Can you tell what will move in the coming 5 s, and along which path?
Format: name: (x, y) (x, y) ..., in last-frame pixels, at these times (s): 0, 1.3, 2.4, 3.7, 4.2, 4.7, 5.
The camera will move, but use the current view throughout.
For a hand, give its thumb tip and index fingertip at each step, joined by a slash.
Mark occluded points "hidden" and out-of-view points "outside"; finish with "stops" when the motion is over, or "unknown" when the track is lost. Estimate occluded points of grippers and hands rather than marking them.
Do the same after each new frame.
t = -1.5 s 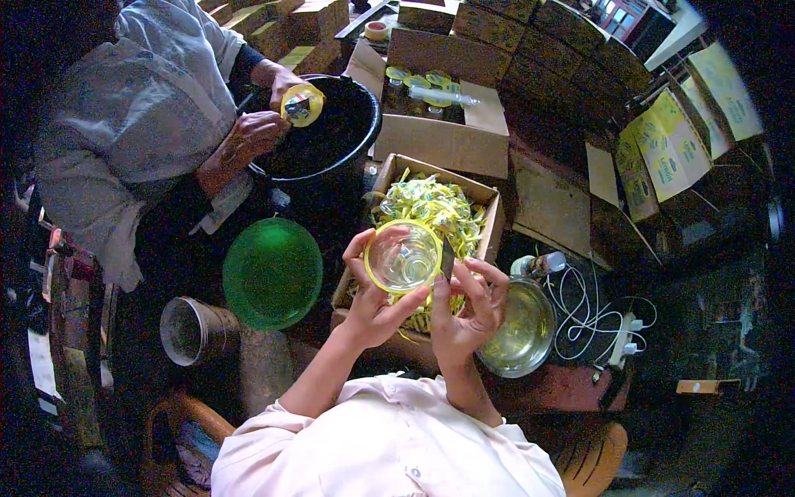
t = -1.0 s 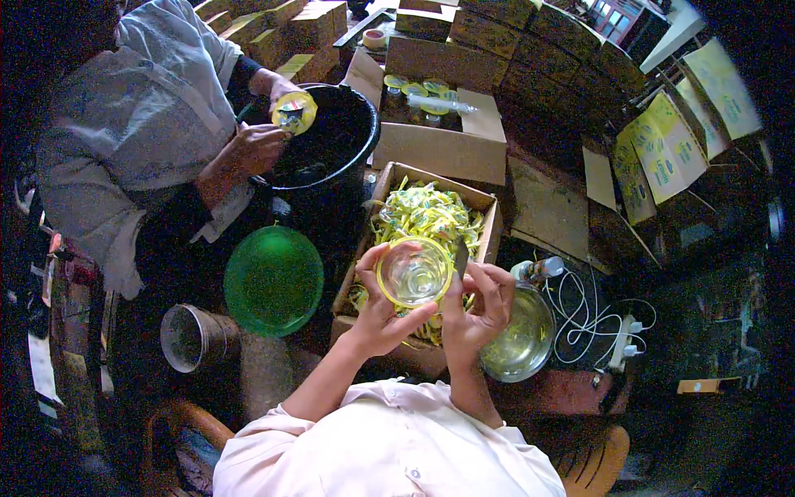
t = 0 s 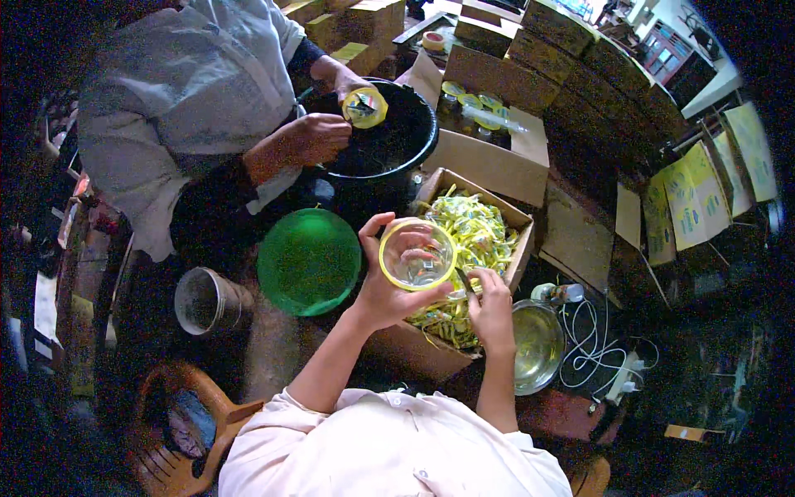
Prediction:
empty clear plastic cup with yellow rim: (417, 255) (421, 208) (380, 193) (372, 235) (384, 232) (395, 154) (389, 157)
small flat metal blade: (465, 281) (487, 283) (446, 289) hidden hidden hidden hidden
left hand: (450, 287)/(395, 211) (403, 179)/(438, 192) (361, 180)/(402, 176) (355, 223)/(379, 229) (367, 224)/(389, 226) (364, 158)/(395, 155) (366, 154)/(395, 155)
right hand: (475, 294)/(472, 277) (479, 294)/(495, 280) (454, 302)/(452, 288) (483, 388)/(483, 385) (491, 380)/(492, 384) (504, 358)/(500, 344) (508, 363)/(507, 347)

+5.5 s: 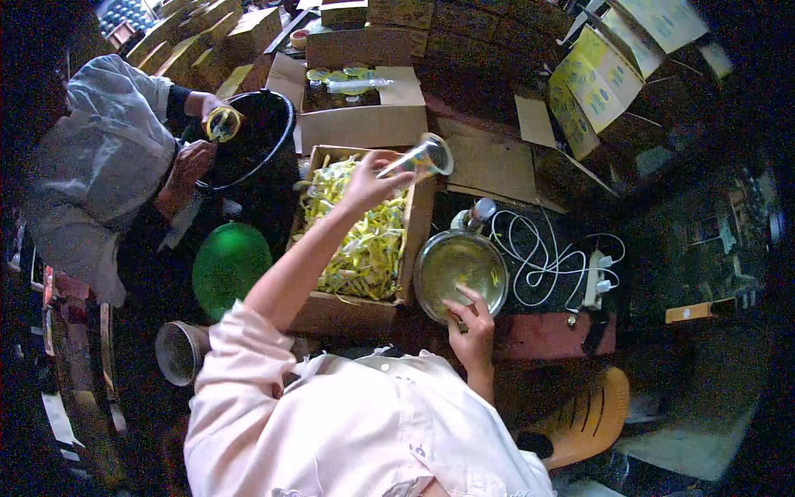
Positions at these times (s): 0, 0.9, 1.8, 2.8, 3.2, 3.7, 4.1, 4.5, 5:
empty clear plastic cup with yellow rim: (420, 160) (480, 206) (467, 199) (475, 196) stops
small flat metal blade: (457, 319) hidden (482, 298) (456, 261) (457, 252) (453, 252) (450, 247) (449, 243) (453, 255)
clear plastic bottle: (356, 84) (356, 84) (356, 84) (356, 84) (356, 84) (359, 89) (314, 102) hidden hidden
left hand: (414, 175)/(398, 159) (474, 227)/(474, 201) (463, 221)/(465, 180) (366, 111)/(344, 108) (367, 103)/(338, 100) (351, 100)/(352, 85) (339, 106)/(316, 101) (367, 104)/(334, 96) (359, 109)/(357, 87)
right hand: (453, 314)/(447, 301) (507, 319)/(508, 308) (483, 294)/(476, 283) (453, 269)/(453, 257) (454, 255)/(455, 244) (453, 254)/(451, 242) (448, 246)/(447, 236) (449, 251)/(449, 241) (448, 255)/(449, 243)

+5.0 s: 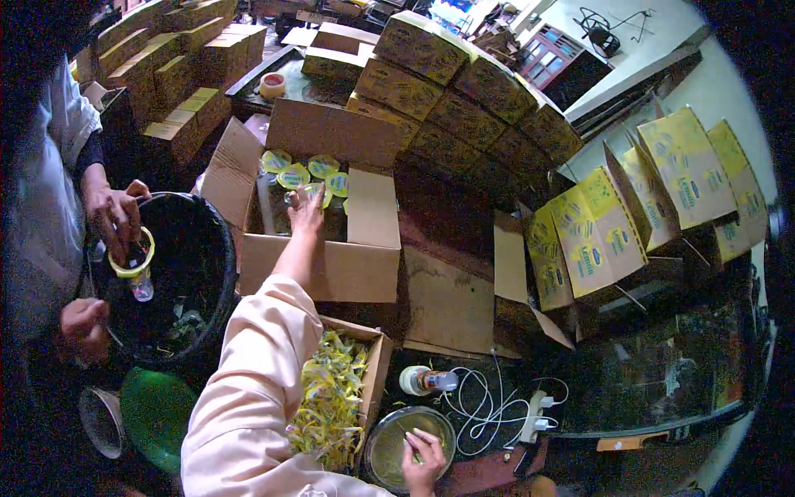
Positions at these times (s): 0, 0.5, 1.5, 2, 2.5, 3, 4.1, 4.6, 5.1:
small flat metal blade: (411, 446) (408, 449) (361, 473) outside (267, 459) (272, 441) (296, 415) (282, 419) (248, 416)
drink cup with yellow Lemon lid: (317, 195) (290, 172) outside outside outside outside outside outside outside
left hand: (317, 214)/(321, 185) (314, 162)/(275, 155) (257, 491)/(175, 445) (249, 495)/(188, 437) outside/(206, 446) outside/(261, 474) outside/(257, 472) outside/(263, 466) outside/(251, 468)
right hand: (405, 443)/(408, 435) (403, 443)/(405, 437) (360, 466)/(380, 438) outside (288, 473)/(265, 454) (288, 459)/(290, 425) (303, 431)/(306, 434) (290, 432)/(294, 412) (264, 428)/(264, 408)

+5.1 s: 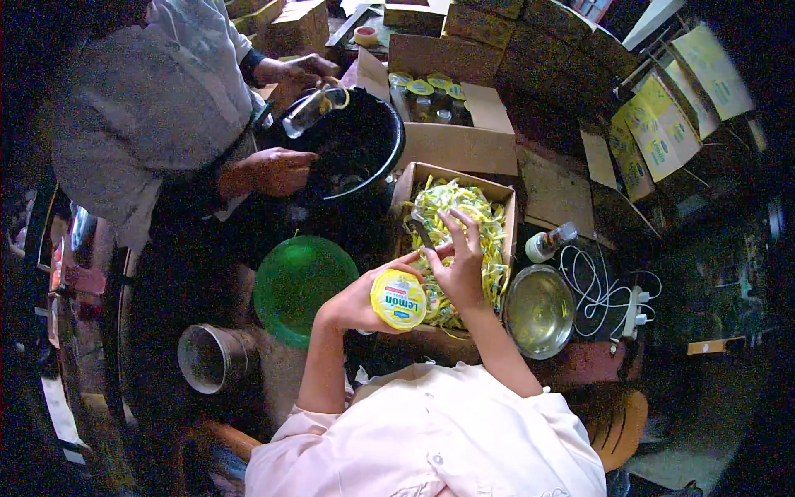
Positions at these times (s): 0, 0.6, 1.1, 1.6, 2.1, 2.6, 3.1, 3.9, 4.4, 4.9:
small flat metal blade: (421, 232) (431, 234) (445, 259) (446, 262) (447, 268) (467, 274) (489, 292) (485, 292) (476, 293) (501, 267)
drink cup with yellow Lemon lid: (397, 299) (394, 299) (356, 306) (389, 334) (404, 324) (383, 344) (368, 357) (386, 346) (412, 317) (418, 271)
left hand: (408, 333)/(422, 280) (400, 327)/(410, 280) (357, 324)/(374, 314) (393, 373)/(422, 311) (414, 360)/(436, 301) (380, 368)/(395, 346) (365, 383)/(377, 334) (401, 367)/(393, 313) (426, 342)/(417, 268) (442, 300)/(418, 261)
right hand: (431, 250)/(442, 213) (439, 252)/(456, 208) (451, 276)/(471, 233) (446, 283)/(478, 242) (442, 290)/(474, 243) (462, 291)/(495, 250) (484, 308)/(518, 267) (487, 318)/(496, 260) (473, 312)/(497, 265) (499, 285)/(507, 265)

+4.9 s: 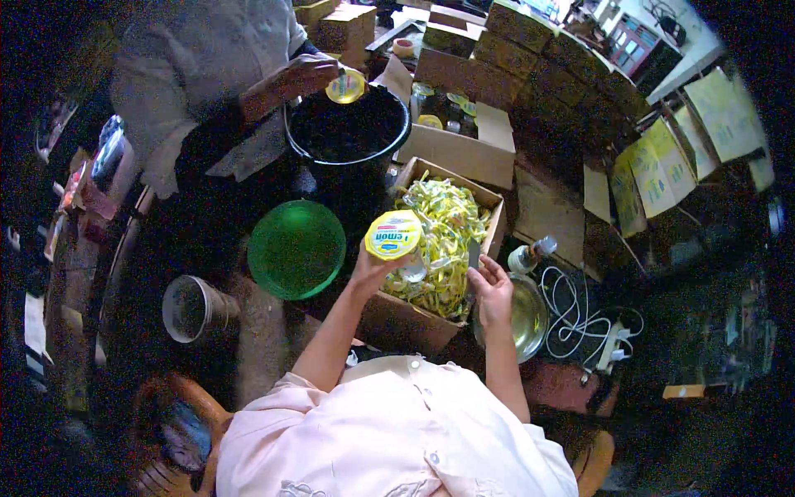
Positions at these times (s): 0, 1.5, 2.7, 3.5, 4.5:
small flat metal blade: (473, 256) (408, 201) (407, 200) (413, 220) (401, 207)
drink cup with yellow Lemon lid: (394, 237) (407, 218) (410, 215) (395, 208) (403, 218)
left hand: (410, 266)/(396, 230) (427, 237)/(410, 196) (430, 234)/(414, 198) (415, 225)/(397, 190) (413, 247)/(415, 215)
right hand: (468, 272)/(479, 256) (427, 222)/(420, 203) (430, 232)/(418, 208) (439, 242)/(426, 225) (432, 220)/(410, 204)

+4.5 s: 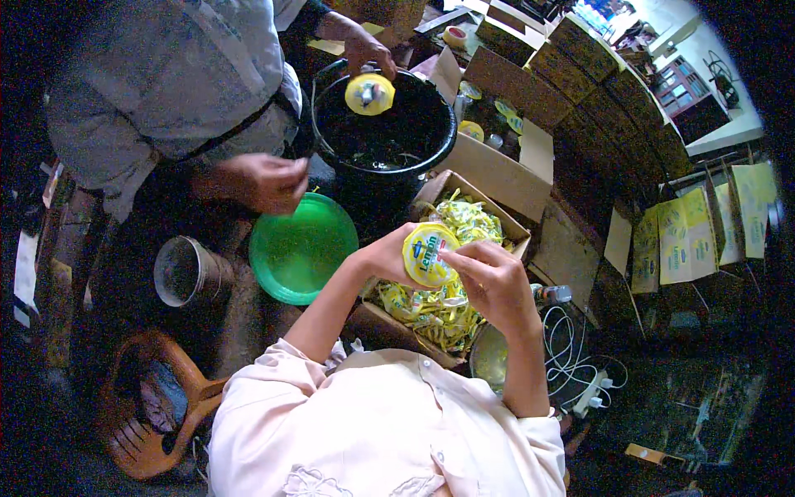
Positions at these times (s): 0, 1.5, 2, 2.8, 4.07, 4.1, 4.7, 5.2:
small flat metal blade: (435, 252) (485, 263) (473, 297) (461, 310) (462, 335) (466, 338) (485, 327) (483, 319)
drink cup with yellow Lemon lid: (431, 255) (412, 223) (403, 146) (367, 144) (383, 138) (384, 149) (376, 149) (375, 145)
left hand: (435, 290)/(445, 254) (427, 263)/(431, 220) (415, 161)/(377, 125) (375, 156)/(372, 127) (382, 172)/(370, 149) (385, 175)/(373, 151) (376, 170)/(363, 135) (374, 166)/(359, 129)
right hand: (464, 272)/(446, 254) (506, 279)/(498, 265) (488, 307)/(485, 290) (474, 324)/(474, 309) (472, 353)/(472, 336) (474, 354)/(475, 338) (491, 343)/(498, 329) (486, 336)/(495, 322)

